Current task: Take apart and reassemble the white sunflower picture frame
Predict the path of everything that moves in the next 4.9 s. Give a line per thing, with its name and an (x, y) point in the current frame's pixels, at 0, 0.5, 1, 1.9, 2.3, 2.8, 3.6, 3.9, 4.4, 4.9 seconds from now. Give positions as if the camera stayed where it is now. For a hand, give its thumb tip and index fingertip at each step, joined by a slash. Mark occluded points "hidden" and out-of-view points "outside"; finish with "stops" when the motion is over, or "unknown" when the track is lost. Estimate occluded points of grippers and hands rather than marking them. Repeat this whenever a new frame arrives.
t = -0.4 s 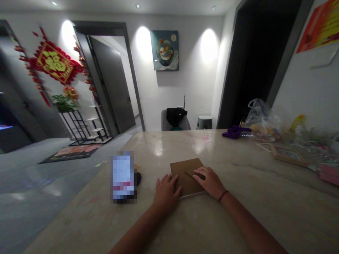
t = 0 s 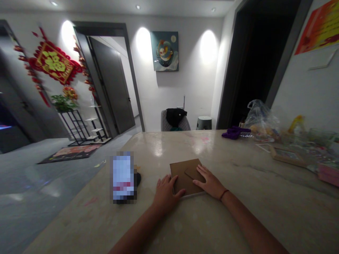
white picture frame: (188, 179) (188, 179) (186, 176) (184, 166) (184, 166) (184, 165) (193, 156) (183, 168) (188, 174) (186, 176)
brown backing board with stand: (188, 176) (188, 177) (186, 174) (184, 164) (184, 164) (184, 164) (191, 157) hidden hidden hidden
sunflower print: hidden hidden hidden hidden hidden hidden hidden (182, 168) (186, 172) (186, 176)
left hand: (184, 190)/(177, 177) (184, 191)/(177, 177) (184, 191)/(175, 173) (168, 179)/(170, 170) (160, 177)/(159, 160) (168, 177)/(167, 176) (170, 170)/(175, 171) (166, 167)/(175, 169) (174, 175)/(174, 182) (175, 179)/(174, 180)
right hand: (194, 181)/(196, 168) (194, 180)/(195, 169) (192, 178)/(197, 167) (197, 176)/(198, 161) (211, 172)/(206, 154) (207, 173)/(203, 174) (197, 168)/(196, 160) (188, 182)/(182, 177) (183, 188)/(183, 177) (194, 175)/(196, 169)

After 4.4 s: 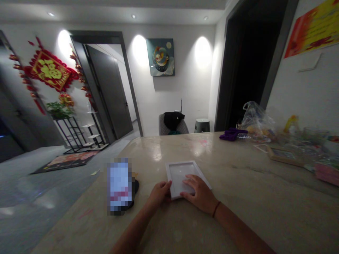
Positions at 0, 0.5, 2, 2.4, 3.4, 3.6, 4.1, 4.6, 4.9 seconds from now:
white picture frame: (187, 179) (186, 180) (186, 177) (186, 177) (185, 175) (185, 175) (183, 169) (178, 164) (178, 165)
sunflower print: (185, 177) (185, 180) (185, 178) (186, 177) (184, 174) (184, 174) (183, 169) (177, 164) hidden
left hand: (173, 180)/(173, 188) (174, 184)/(173, 186) (170, 182)/(167, 178) (178, 196)/(170, 176) (156, 172)/(163, 194) (165, 177)/(166, 190) (174, 188)/(173, 178) (174, 185)/(174, 180) (178, 183)/(175, 178)
right hand: (183, 193)/(182, 182) (194, 180)/(196, 173) (199, 178)/(198, 173) (199, 175)/(199, 172) (209, 164)/(212, 183) (203, 169)/(205, 181) (198, 170)/(198, 162) (198, 168)/(192, 170) (191, 178)/(189, 181)

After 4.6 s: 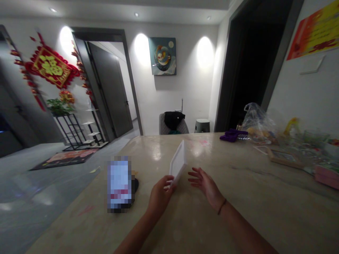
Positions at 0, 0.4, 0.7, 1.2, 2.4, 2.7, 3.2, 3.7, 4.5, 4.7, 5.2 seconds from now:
white picture frame: (178, 164) (178, 165) (179, 167) (187, 180) (183, 184) (184, 184) (186, 182) (187, 179) (187, 183) (190, 180) (194, 177)
brown backing board with stand: hidden (180, 165) (179, 167) (187, 180) (183, 184) (184, 184) (186, 180) (187, 177) (183, 184) (185, 182) (168, 179)
sunflower print: (177, 164) hidden hidden hidden hidden hidden hidden hidden hidden hidden (196, 177)
left hand: (174, 185)/(174, 180) (178, 183)/(175, 178) (176, 181)/(174, 174) (175, 185)/(175, 186) (170, 184)/(172, 183) (171, 184)/(171, 182) (177, 193)/(176, 177) (174, 194)/(170, 172) (174, 184)/(170, 183) (173, 183)/(169, 180) (154, 179)/(155, 176)
right hand: (198, 169)/(192, 170) (191, 178)/(189, 181) (194, 176)/(191, 174) (197, 173)/(201, 166) (190, 183)/(191, 172) (190, 182)/(191, 172) (193, 179)/(194, 170) (193, 178)/(195, 169) (195, 173)/(196, 171) (203, 173)/(202, 174) (207, 171)/(205, 172)

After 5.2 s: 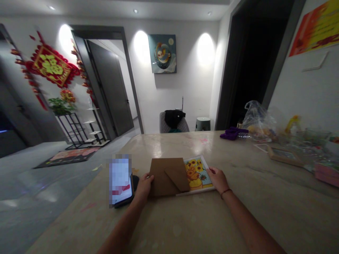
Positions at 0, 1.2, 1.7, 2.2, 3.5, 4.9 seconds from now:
white picture frame: (194, 175) (188, 180) (183, 179) stops
brown backing board with stand: (168, 176) (219, 171) (216, 175) stops
sunflower print: (196, 174) (187, 179) (182, 178) (181, 178) (183, 171) (180, 175)
left hand: (155, 176)/(155, 173) (176, 197)/(171, 189) (168, 183)/(167, 181) (170, 185)/(168, 178) (169, 184)/(166, 172) (178, 182)/(178, 183)
right hand: (207, 169)/(205, 170) (238, 170)/(235, 165) (210, 170)/(210, 166) (187, 189)/(195, 173) (198, 171)/(197, 169) (191, 180)/(185, 175)

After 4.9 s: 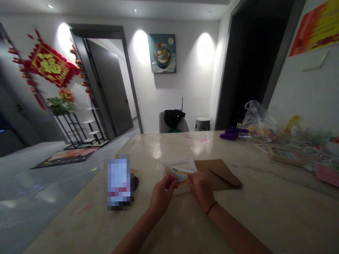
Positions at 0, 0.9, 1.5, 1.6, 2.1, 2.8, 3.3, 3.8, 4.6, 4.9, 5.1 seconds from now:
white picture frame: (181, 175) (181, 175) (181, 175) (181, 175) (181, 175) (182, 180) (182, 180) (182, 191) (188, 188) stops
brown backing board with stand: (218, 174) (218, 174) (218, 174) (218, 174) (218, 175) (216, 175) (211, 160) (192, 180) (188, 185) stops
sunflower print: (180, 175) (180, 164) (180, 175) (180, 176) (182, 177) (182, 177) (182, 177) (181, 196) hidden hidden hidden
left hand: (178, 182)/(178, 183) (164, 175)/(165, 178) (164, 187)/(170, 178) (163, 188)/(171, 179) (166, 187)/(170, 182) (176, 193)/(164, 176) (169, 186)/(164, 175) (177, 190)/(178, 185) (179, 190)/(174, 178) (183, 210)/(175, 180) (183, 211)/(175, 180)
right hand: (191, 181)/(184, 176) (198, 168)/(198, 169) (197, 177)/(195, 173) (198, 178)/(193, 169) (203, 172)/(203, 166) (218, 174)/(219, 171) (218, 162)/(217, 157) (199, 176)/(196, 172) (193, 184)/(191, 180) (192, 180)/(192, 174) (189, 184)/(193, 171)

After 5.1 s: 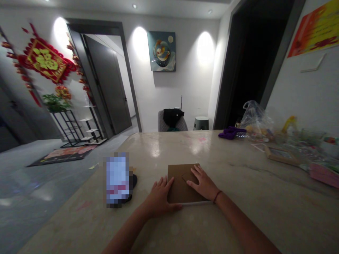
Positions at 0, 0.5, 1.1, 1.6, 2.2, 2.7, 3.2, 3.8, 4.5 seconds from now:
white picture frame: (188, 186) (187, 185) (184, 178) (184, 175) (179, 166) (177, 165) (181, 162) (177, 159) (187, 172)
brown backing board with stand: (188, 183) (187, 184) (184, 176) (184, 173) (179, 166) (176, 164) (179, 160) hidden hidden
sunflower print: hidden hidden hidden hidden hidden hidden hidden (177, 159) (186, 171)
left hand: (182, 209)/(173, 178) (182, 209)/(176, 180) (178, 197)/(174, 178) (174, 184)/(170, 176) (165, 181)/(164, 171) (172, 183)/(177, 179) (171, 179)/(173, 177) (168, 172)/(165, 167) (171, 181)/(169, 174)
right hand: (188, 182)/(191, 169) (187, 184)/(191, 172) (201, 175)/(197, 170) (200, 169)/(199, 168) (195, 172)/(194, 164) (190, 173)/(191, 168) (193, 169)/(190, 172) (192, 169)/(190, 167) unknown

